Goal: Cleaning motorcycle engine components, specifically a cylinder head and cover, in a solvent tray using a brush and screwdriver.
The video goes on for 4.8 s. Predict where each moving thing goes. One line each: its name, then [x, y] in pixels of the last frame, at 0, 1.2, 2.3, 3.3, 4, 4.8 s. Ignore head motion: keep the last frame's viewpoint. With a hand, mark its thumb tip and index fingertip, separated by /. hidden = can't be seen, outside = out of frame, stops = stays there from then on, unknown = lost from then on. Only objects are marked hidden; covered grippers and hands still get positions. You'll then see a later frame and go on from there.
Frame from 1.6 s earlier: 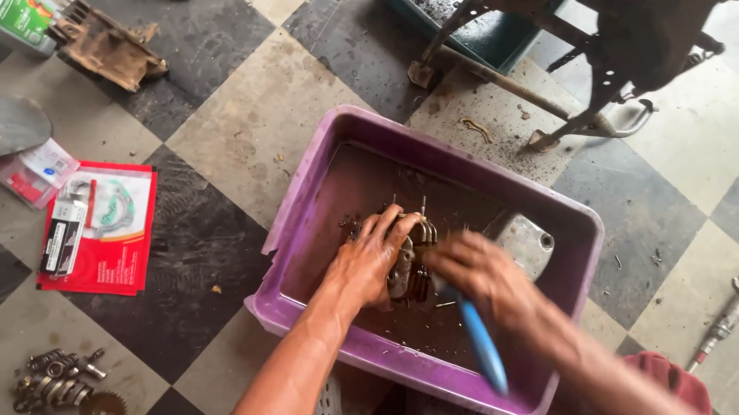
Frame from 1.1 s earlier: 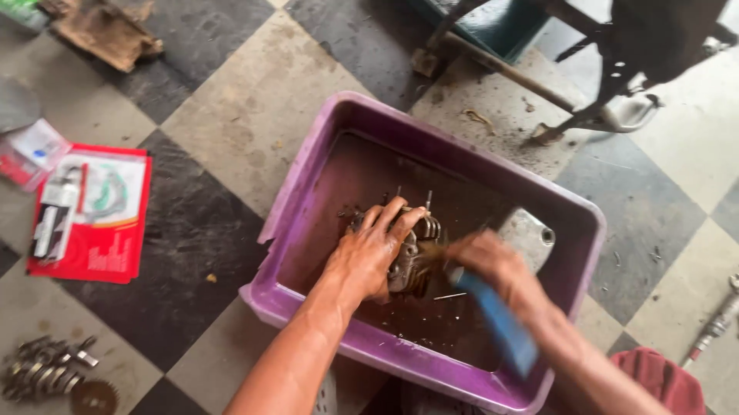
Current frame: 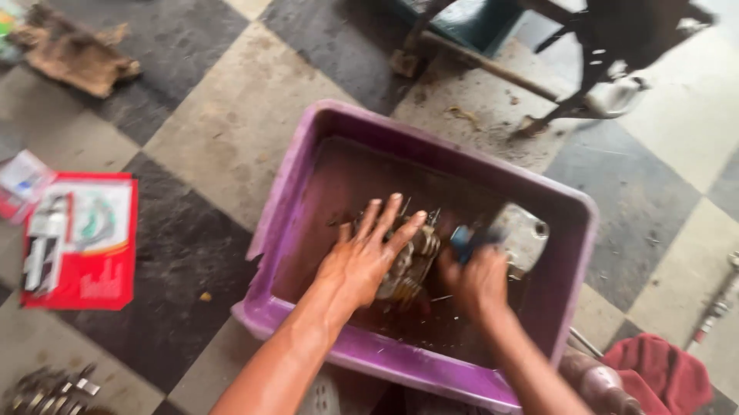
finned metal cylinder head: [402, 261] [403, 246] [404, 248] [381, 242] stops
blue-handled paintbrush: [464, 244] [499, 287] [503, 319] [497, 331] [443, 341] [471, 358]
green-handled screwdriver: hidden hidden hidden [539, 302] [539, 302] [654, 299]
left hand: [368, 320]/[422, 213] [435, 299]/[404, 214] [413, 244]/[387, 213] [351, 219]/[380, 221] [360, 243]/[374, 229] [358, 239]/[377, 223]
right hand: [456, 262]/[459, 261] [461, 283]/[464, 279] [478, 306]/[481, 291] [462, 327]/[463, 304] [414, 314]/[423, 291] [513, 305]/[517, 304]

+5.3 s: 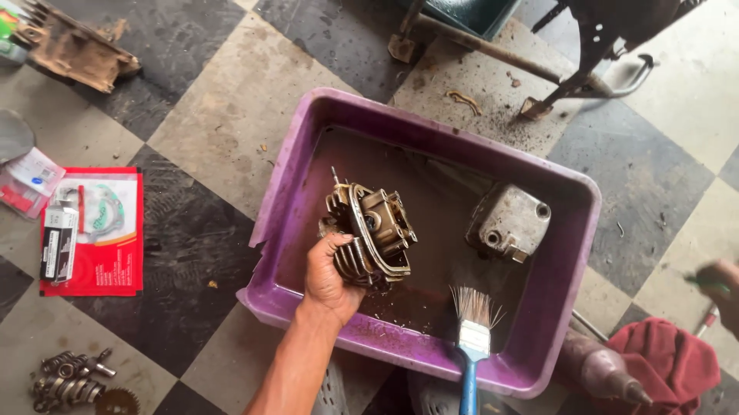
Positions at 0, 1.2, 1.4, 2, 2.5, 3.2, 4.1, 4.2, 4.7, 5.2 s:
finned metal cylinder head: [369, 234] [397, 213] [394, 223] [396, 232] [390, 229] [379, 253] [370, 248] [365, 254] [380, 269] [422, 267]
blue-handled paintbrush: [472, 348] [426, 330] [484, 340] [436, 348] [529, 322] [490, 347] [452, 329] [504, 335] [514, 330] [514, 336]
green-handled screwdriver: [704, 278] [682, 317] stops
left hand: [346, 234]/[368, 217] [370, 243]/[381, 239] [374, 240]/[379, 214] [377, 243]/[387, 216] [365, 247]/[378, 218] [325, 230]/[389, 229] [337, 232]/[376, 231] [338, 231]/[382, 232] [378, 256]/[357, 253] [429, 333]/[410, 208]
right hand: [697, 290]/[694, 284] [418, 295]/[409, 274] [443, 318]/[439, 289] [426, 326]/[419, 294] [485, 310]/[483, 286] [501, 325]/[493, 298] [431, 317]/[429, 293] [478, 312]/[480, 289] [517, 337]/[509, 308] [524, 315]/[516, 287]

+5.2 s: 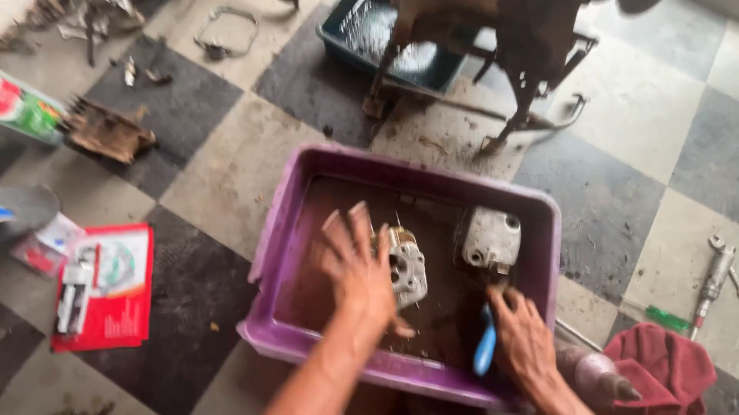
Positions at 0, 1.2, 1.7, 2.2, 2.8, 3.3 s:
finned metal cylinder head: [400, 267] [413, 267] [410, 271] [401, 273] [388, 267] [384, 258]
blue-handled paintbrush: [491, 329] [587, 296] [494, 334] [508, 330] [485, 333] [450, 338]
left hand: [410, 326]/[387, 219] [430, 307]/[389, 238] [442, 314]/[381, 249] [437, 315]/[368, 254] [423, 299]/[360, 248] [394, 272]/[355, 247]
right hand: [501, 312]/[492, 288] [524, 268]/[529, 237] [463, 303]/[468, 290] [482, 325]/[470, 302] [466, 340]/[469, 308] [476, 332]/[472, 296]

